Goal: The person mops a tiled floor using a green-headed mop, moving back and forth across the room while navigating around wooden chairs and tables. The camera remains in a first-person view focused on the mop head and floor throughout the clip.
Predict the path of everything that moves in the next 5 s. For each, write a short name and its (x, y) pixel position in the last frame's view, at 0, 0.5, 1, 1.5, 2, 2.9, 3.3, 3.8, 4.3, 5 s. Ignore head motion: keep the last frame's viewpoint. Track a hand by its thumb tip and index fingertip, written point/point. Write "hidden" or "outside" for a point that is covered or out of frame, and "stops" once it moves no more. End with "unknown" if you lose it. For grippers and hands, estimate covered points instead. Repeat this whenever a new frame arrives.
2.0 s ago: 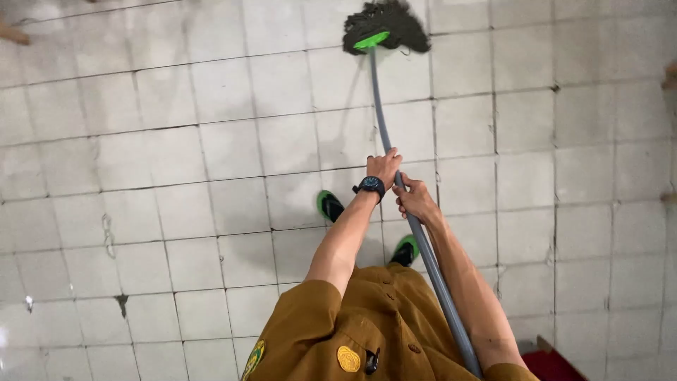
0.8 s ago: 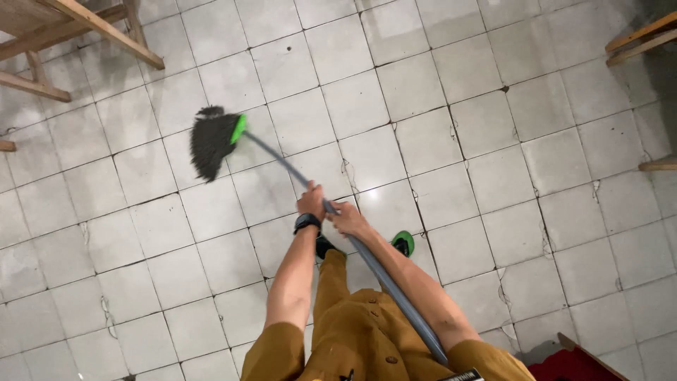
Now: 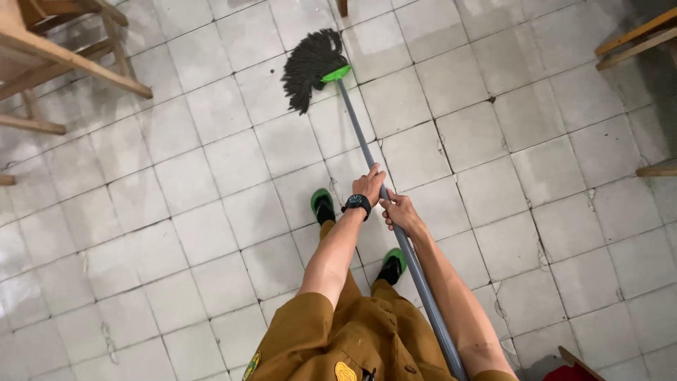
green-headed mop with grey handle: (367, 153) (315, 40) (335, 68) (416, 194) (452, 207) outside (455, 63) (462, 203) (465, 209) (482, 64)
left hand: (379, 183)/(383, 179) (325, 79)/(330, 57) (347, 117)/(355, 92) (418, 237)/(433, 216) (444, 254)/(467, 234) (443, 48)/(461, 23) (456, 104)/(467, 92) (458, 235)/(468, 229) (458, 243)/(468, 237) (475, 106)/(487, 96)
right hand: (381, 202)/(385, 194) (323, 70)/(331, 70) (343, 98)/(349, 96) (429, 237)/(432, 228) (455, 248)/(457, 240) (453, 31)/(454, 35) (463, 99)/(457, 104) (465, 242)/(458, 242) (467, 249)/(465, 241) (486, 100)/(481, 103)

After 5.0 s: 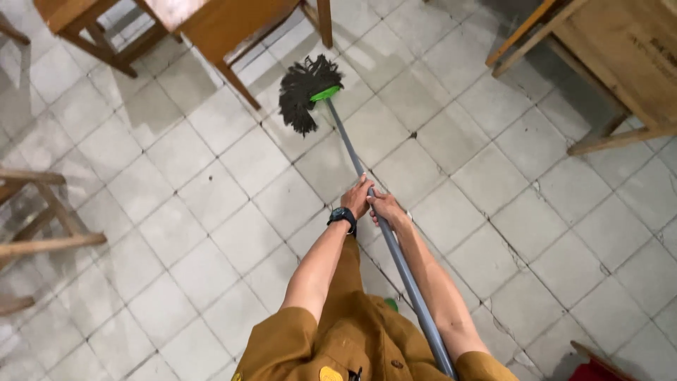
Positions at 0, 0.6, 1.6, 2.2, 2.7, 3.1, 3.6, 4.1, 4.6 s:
green-headed mop with grey handle: (357, 165) (357, 118) (455, 216) (443, 54) (452, 83) (456, 187) (465, 174) (487, 48) (495, 55)
left hand: (367, 199)/(373, 187) (369, 152)/(372, 135) (454, 256)/(465, 237) (440, 94)/(451, 78) (449, 123)/(461, 108) (445, 227)/(463, 214) (451, 211)/(467, 205) (472, 78)/(486, 72) (475, 90)/(488, 84)
right hand: (368, 199)/(370, 196) (369, 149)/(373, 146) (461, 256)/(460, 249) (446, 81)/(448, 86) (454, 115)/(456, 118) (450, 224)/(454, 223) (455, 209)/(458, 208) (474, 78)/(475, 85) (482, 80)/(482, 89)

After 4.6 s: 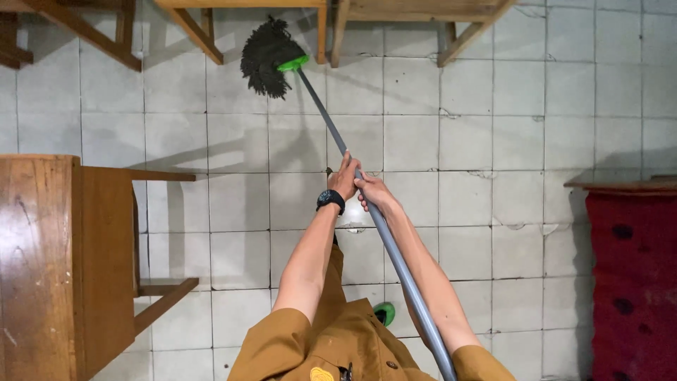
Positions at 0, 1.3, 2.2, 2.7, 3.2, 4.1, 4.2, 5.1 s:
green-headed mop with grey handle: (341, 144) (482, 232) (491, 220) (499, 311) (509, 260) (508, 185) (507, 211) (543, 282)
left hand: (355, 182)/(360, 169) (475, 252)/(483, 248) (483, 240)/(487, 239) (490, 326)/(489, 322) (501, 282)/(506, 279) (499, 212)/(504, 204) (499, 237)/(502, 229) (533, 310)/(535, 306)
right hand: (355, 181)/(359, 175) (494, 275)/(493, 266) (503, 263)/(500, 253) (513, 361)/(508, 345) (520, 302)/(516, 290) (521, 222)/(514, 216) (524, 251)/(517, 244) (553, 330)/(542, 325)

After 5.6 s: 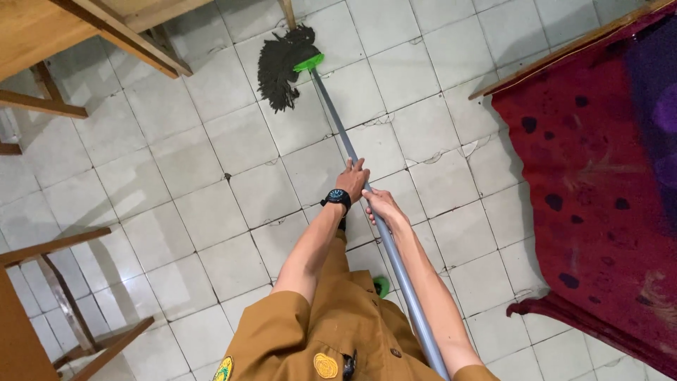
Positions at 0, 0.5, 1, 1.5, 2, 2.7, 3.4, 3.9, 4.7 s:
green-headed mop with grey handle: (350, 150) (393, 223) (447, 265) (442, 181) (411, 50) (437, 135) (480, 234) (474, 137) (498, 147)
left hand: (365, 181)/(366, 177) (403, 246)/(405, 243) (447, 288)/(450, 283) (449, 211)/(452, 207) (418, 89)/(423, 84) (447, 168)/(449, 163) (474, 256)/(487, 250) (472, 163)/(482, 156) (505, 173)/(512, 168)
right hand: (363, 192)/(365, 192) (414, 270)/(410, 273) (468, 315)/(459, 317) (459, 224)/(452, 229) (426, 86)/(422, 97) (456, 175)/(455, 170) (499, 274)/(494, 261) (497, 172)/(495, 167) (525, 175)/(514, 182)

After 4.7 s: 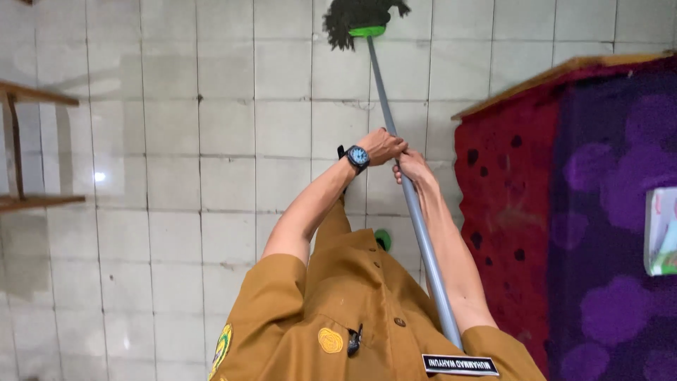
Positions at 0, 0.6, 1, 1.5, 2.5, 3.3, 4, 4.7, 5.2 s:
green-headed mop with grey handle: (388, 119) (348, 193) (309, 143) (261, 82) (328, 224) (248, 135) (295, 200) (306, 236) (233, 181)
left hand: (392, 149)/(399, 147) (363, 211)/(367, 210) (326, 162)/(329, 161) (282, 105)/(285, 102) (342, 238)/(347, 237) (267, 155)/(274, 149) (311, 211)/(316, 208) (320, 246)/(325, 243) (258, 194)/(260, 191)
right hand: (399, 151)/(391, 157) (359, 226)/(360, 228) (316, 169)/(319, 173) (262, 101)/(264, 107) (339, 253)/(342, 250) (248, 158)/(254, 160) (301, 229)/(306, 226) (314, 263)/(319, 259) (230, 207)/(241, 204)

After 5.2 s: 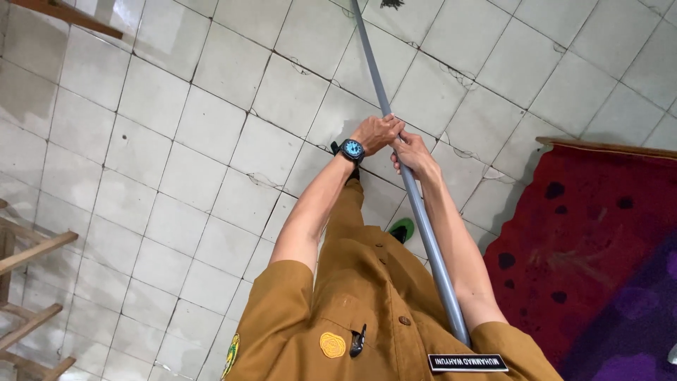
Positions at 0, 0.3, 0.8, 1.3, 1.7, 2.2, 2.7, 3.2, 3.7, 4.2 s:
green-headed mop with grey handle: (384, 105) (379, 99) (402, 193) (413, 225) (389, 130) (398, 65) (431, 227) (418, 296) (479, 252) (457, 298)
left hand: (388, 129)/(395, 128) (384, 123)/(391, 122) (403, 205)/(410, 206) (414, 241)/(423, 237) (391, 166)/(399, 157) (393, 116)/(407, 104) (408, 253)/(417, 250) (389, 312)/(401, 306) (450, 271)/(459, 270) (434, 312)/(440, 310)
right hand: (388, 136)/(389, 137) (381, 127)/(381, 131) (408, 226)/(405, 225) (425, 269)/(423, 257) (398, 178)/(403, 168) (397, 115)/(403, 111) (412, 270)/(417, 263) (397, 344)/(401, 333) (461, 294)/(464, 286) (440, 339)/(444, 328)

